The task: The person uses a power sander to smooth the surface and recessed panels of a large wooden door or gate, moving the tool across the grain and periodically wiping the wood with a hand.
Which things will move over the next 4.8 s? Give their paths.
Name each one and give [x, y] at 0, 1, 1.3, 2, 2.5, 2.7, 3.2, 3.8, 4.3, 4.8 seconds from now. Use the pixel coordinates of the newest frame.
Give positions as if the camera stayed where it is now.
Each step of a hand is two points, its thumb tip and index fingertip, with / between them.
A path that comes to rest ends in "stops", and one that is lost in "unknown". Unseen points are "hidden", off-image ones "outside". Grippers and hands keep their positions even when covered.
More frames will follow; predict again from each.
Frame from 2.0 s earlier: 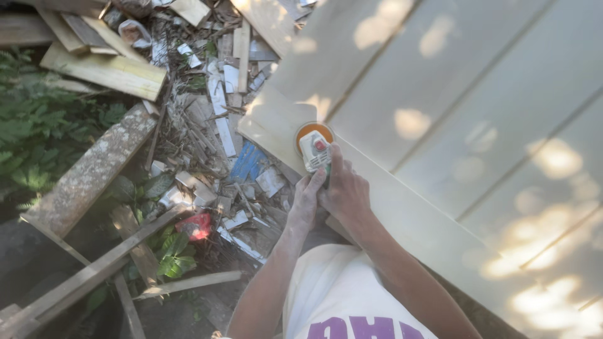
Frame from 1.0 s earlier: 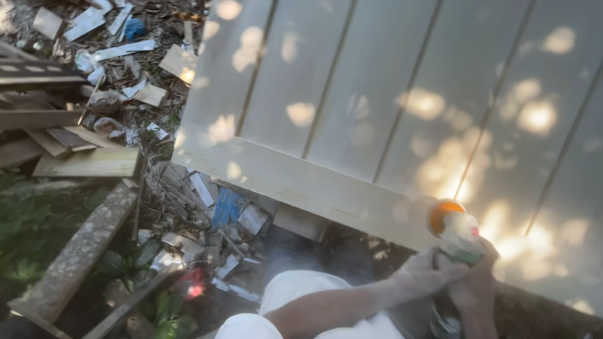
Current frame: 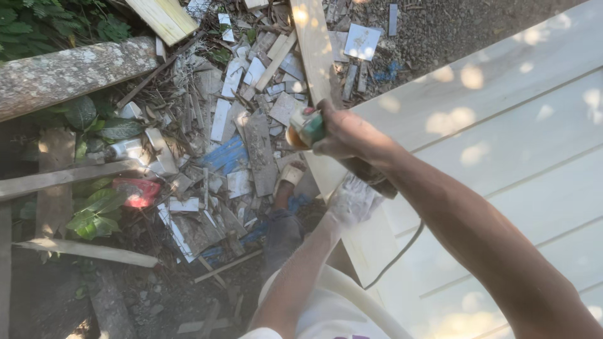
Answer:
green and silver power sander with orange disc: [322, 135] [523, 49] outside outside [585, 23] outside outside outside [583, 20] [549, 176]
left hand: [382, 201]/[381, 173] [432, 140]/[425, 97] [449, 130]/[441, 83] [507, 107]/[514, 46] [492, 118]/[510, 63] [493, 115]/[513, 64] [506, 115]/[514, 65] [498, 116]/[508, 64] [482, 114]/[502, 89] [387, 154]/[393, 119]
right hand: [312, 142]/[315, 113] [500, 61]/[519, 27] [589, 25]/outside outside [578, 36]/outside outside unknown

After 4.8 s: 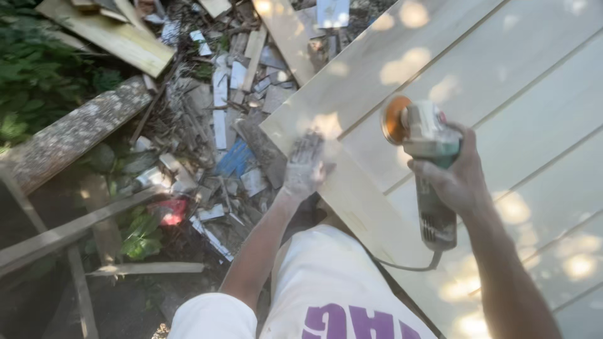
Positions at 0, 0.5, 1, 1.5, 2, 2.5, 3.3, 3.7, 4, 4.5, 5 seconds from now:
green and silver power sander with orange disc: [432, 153] [443, 288] outside outside [361, 296] [253, 160] [233, 150] [324, 257] [369, 313] outside [399, 317]
left hand: [326, 171]/[315, 142] [361, 266]/[358, 229] [397, 325]/[401, 289] [305, 235]/[291, 215] [362, 321]/[357, 311] [254, 173]/[263, 176] [237, 166]/[249, 171] [323, 273]/[325, 266] [372, 334]/[369, 321] outside [402, 338]/[382, 316]
right hand: [408, 168]/[438, 129] [420, 295]/[460, 276] outside outside [345, 302]/[382, 303] [249, 181]/[273, 161] [233, 178]/[258, 154] [308, 268]/[343, 265] [354, 318]/[388, 324] outside [380, 313]/[415, 328]

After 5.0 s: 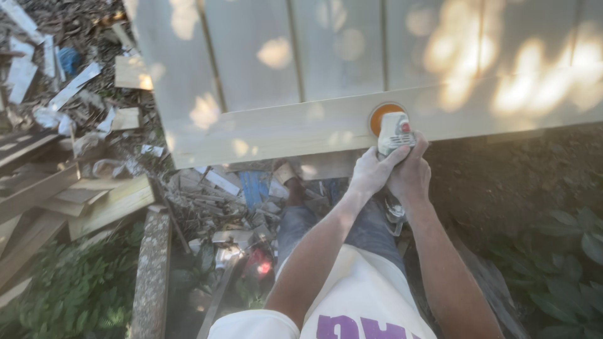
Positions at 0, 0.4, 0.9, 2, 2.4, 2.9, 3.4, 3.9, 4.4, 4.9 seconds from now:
green and silver power sander with orange disc: [396, 139] [257, 148] [160, 153] [453, 131] [527, 119] [592, 133] [384, 148] [357, 165] [492, 145] [602, 119]
left hand: [406, 151]/[390, 154] [259, 157]/[269, 155] [162, 162]/[185, 153] [465, 138]/[455, 136] [489, 148]/[469, 132] [305, 141]/[271, 116] [362, 179]/[356, 168] [358, 182]/[362, 179] [503, 160]/[495, 156] [591, 144]/[560, 136]
right hand: [380, 153]/[416, 134] [256, 173]/[276, 137] [176, 173]/[172, 139] [449, 141]/[476, 125] [509, 128]/[553, 105] [560, 141]/outside [374, 167]/[406, 139] [362, 191]/[384, 155] [487, 165]/[522, 137] [584, 131]/outside

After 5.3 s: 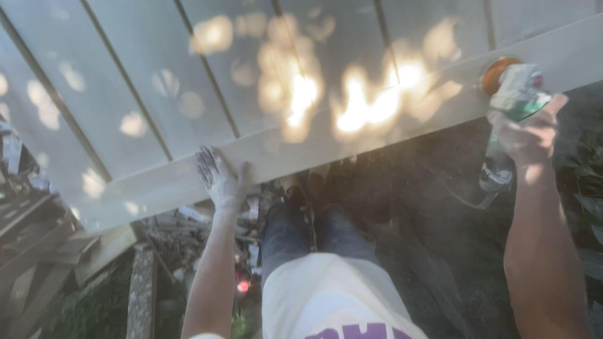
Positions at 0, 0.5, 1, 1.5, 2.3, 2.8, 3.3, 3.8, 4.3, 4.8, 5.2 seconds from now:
green and silver power sander with orange disc: [515, 100] [332, 161] [180, 212] [265, 192] [459, 135] [481, 132] [332, 168] [387, 148] outside outside outside
left hand: [246, 164]/[206, 148] [301, 211]/[292, 191] [192, 223]/[203, 211] [275, 206]/[282, 194] [475, 148]/[466, 139] [494, 148]/[470, 151] [339, 187]/[340, 175] [394, 165]/[395, 157] outside outside [474, 98]/[437, 88]
right hand: [487, 106]/[531, 80] [322, 174]/[346, 145] [194, 228]/[187, 196] [276, 212]/[276, 177] [464, 152]/[491, 116] [470, 147]/[505, 123] [336, 187]/[353, 156] [396, 167]/[414, 133] outside outside outside

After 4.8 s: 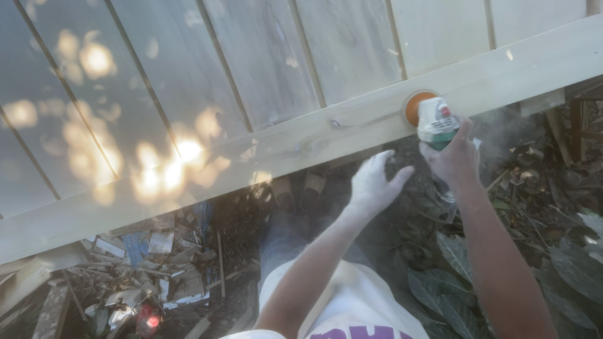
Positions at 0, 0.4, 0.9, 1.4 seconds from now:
green and silver power sander with orange disc: [437, 127] [437, 116] [246, 175] [231, 165]
left hand: [405, 170]/[386, 153] [249, 171]/[220, 160] [257, 191]/[264, 183] [239, 178]/[251, 171]
right hand: [421, 143]/[458, 118] [421, 129]/[459, 109] [250, 190]/[257, 170] [245, 192]/[247, 163]

